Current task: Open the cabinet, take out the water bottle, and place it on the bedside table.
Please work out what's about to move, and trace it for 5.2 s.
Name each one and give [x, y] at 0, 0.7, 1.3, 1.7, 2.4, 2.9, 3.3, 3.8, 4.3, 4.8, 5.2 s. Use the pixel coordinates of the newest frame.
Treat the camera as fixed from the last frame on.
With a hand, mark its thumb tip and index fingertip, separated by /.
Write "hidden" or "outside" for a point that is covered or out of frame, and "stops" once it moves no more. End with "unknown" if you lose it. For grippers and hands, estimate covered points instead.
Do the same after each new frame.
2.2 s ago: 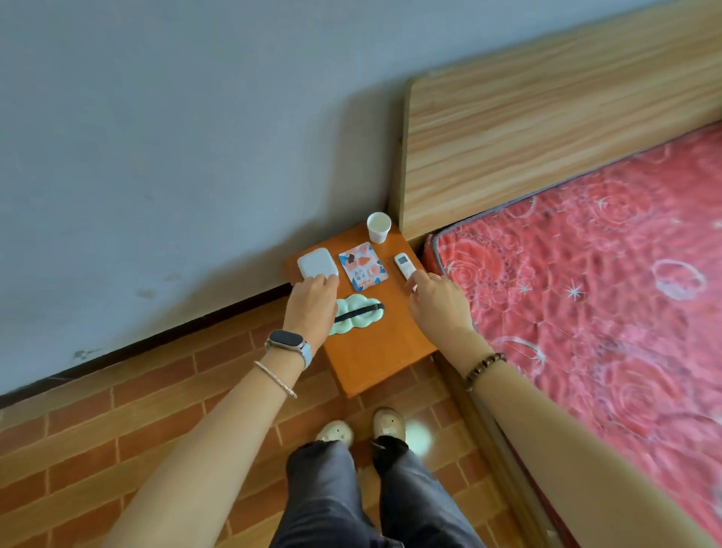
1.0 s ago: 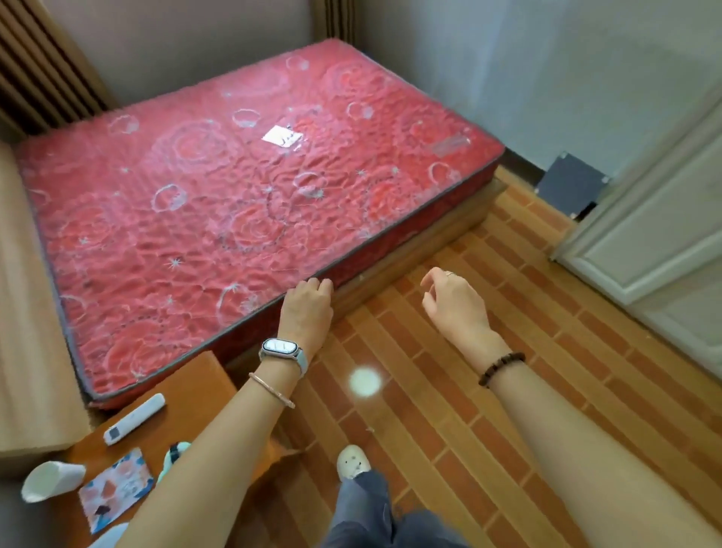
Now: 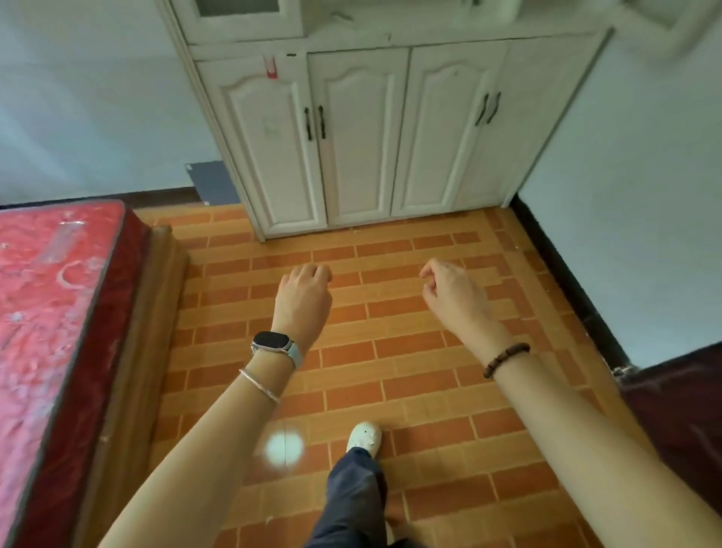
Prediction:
left hand: [314, 292]/[321, 283] [431, 177]/[437, 174] [508, 106]/[514, 104] [524, 76]/[529, 74] [547, 15]/[552, 12] outside outside outside outside outside outside
right hand: [427, 283]/[423, 275] [510, 190]/[513, 181] [586, 114]/[581, 112] [594, 95]/[591, 93] [614, 18]/[613, 14] outside outside outside outside outside outside

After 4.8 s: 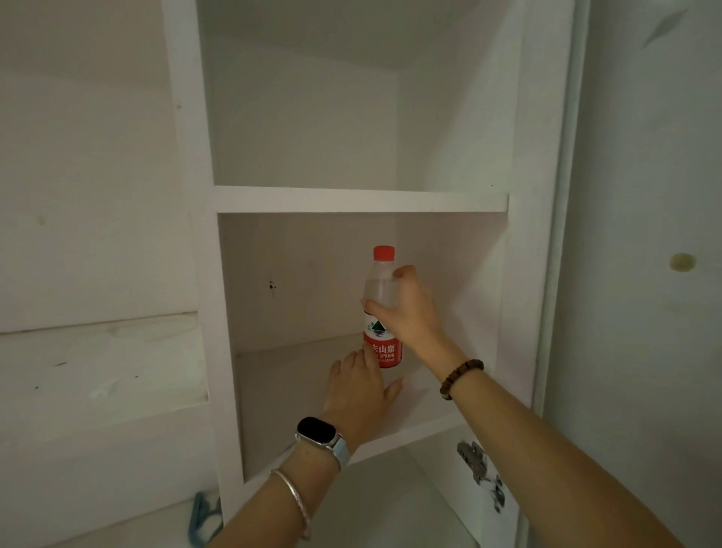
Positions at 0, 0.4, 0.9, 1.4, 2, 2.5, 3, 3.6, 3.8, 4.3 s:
clear water bottle with red cap: [382, 312] [395, 322] [338, 458] hidden hidden hidden hidden hidden hidden hidden
left hand: [401, 371]/[370, 341] [403, 403]/[379, 352] outside unknown
right hand: [362, 299]/[393, 276] [376, 311]/[412, 276] [302, 513]/[358, 393] unknown

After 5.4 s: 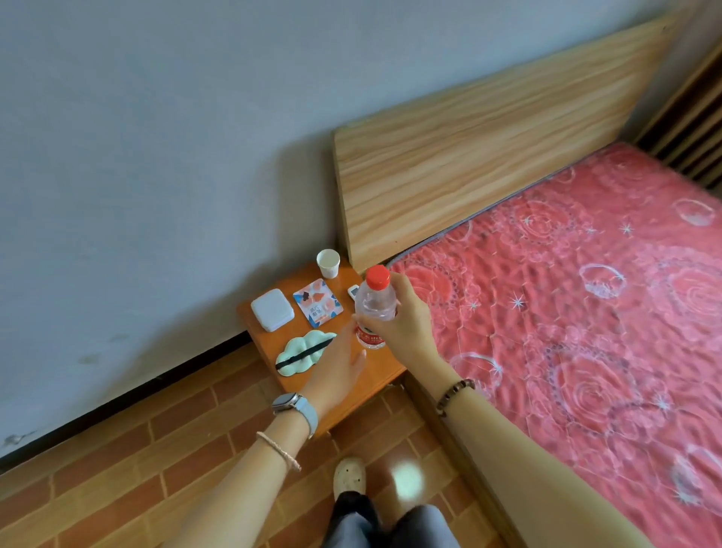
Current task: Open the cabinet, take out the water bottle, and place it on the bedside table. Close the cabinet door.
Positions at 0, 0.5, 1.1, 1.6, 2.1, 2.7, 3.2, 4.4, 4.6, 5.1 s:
clear water bottle with red cap: [375, 307] [366, 296] [351, 304] [348, 302] [348, 305] [348, 305] [348, 305] hidden hidden hidden
left hand: [361, 348]/[355, 317] [363, 339]/[355, 311] [349, 342]/[340, 320] [351, 339]/[341, 318] [342, 334]/[335, 318] [330, 336]/[324, 312] [349, 336]/[360, 319] unknown
right hand: [355, 313]/[377, 276] [353, 308]/[366, 282] [340, 315]/[347, 294] [338, 315]/[344, 294] [348, 311]/[361, 291] [409, 319]/[407, 315] [470, 393]/[462, 384] unknown

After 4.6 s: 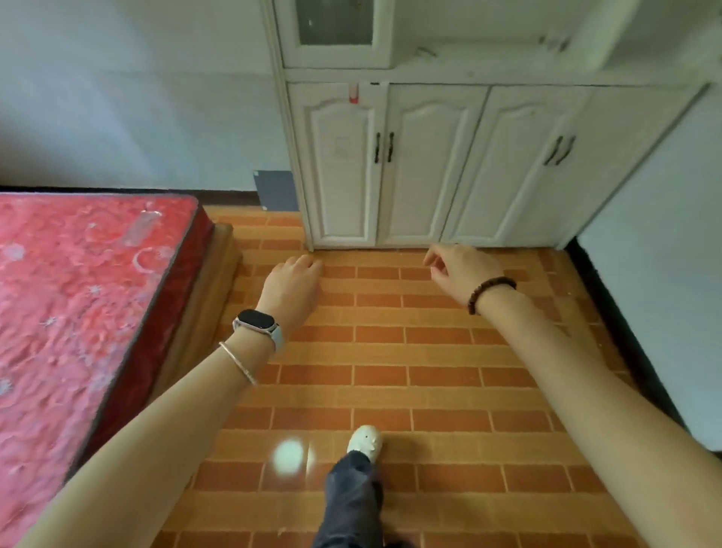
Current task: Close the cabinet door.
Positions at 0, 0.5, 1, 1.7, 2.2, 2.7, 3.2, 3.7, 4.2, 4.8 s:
left hand: [310, 279]/[316, 276] [432, 203]/[437, 203] [553, 202]/[562, 203] [657, 179]/[661, 180] [680, 129]/[686, 128] [688, 101]/[692, 102] outside outside outside outside
right hand: [434, 262]/[426, 260] [556, 213]/[547, 212] [684, 227]/[670, 224] outside outside outside outside outside outside outside

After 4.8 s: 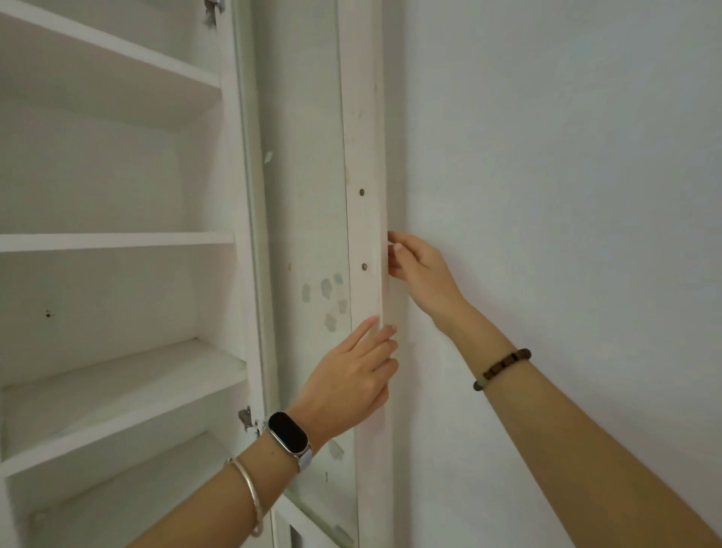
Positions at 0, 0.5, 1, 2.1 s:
white cabinet door with glass panel: [319, 237] [312, 238] [209, 250] [105, 242]
left hand: [382, 371]/[388, 364] [357, 383]/[368, 375] [206, 442]/[225, 400] outside
right hand: [400, 248]/[380, 236] [376, 241]/[358, 237] [226, 243]/[227, 237] outside

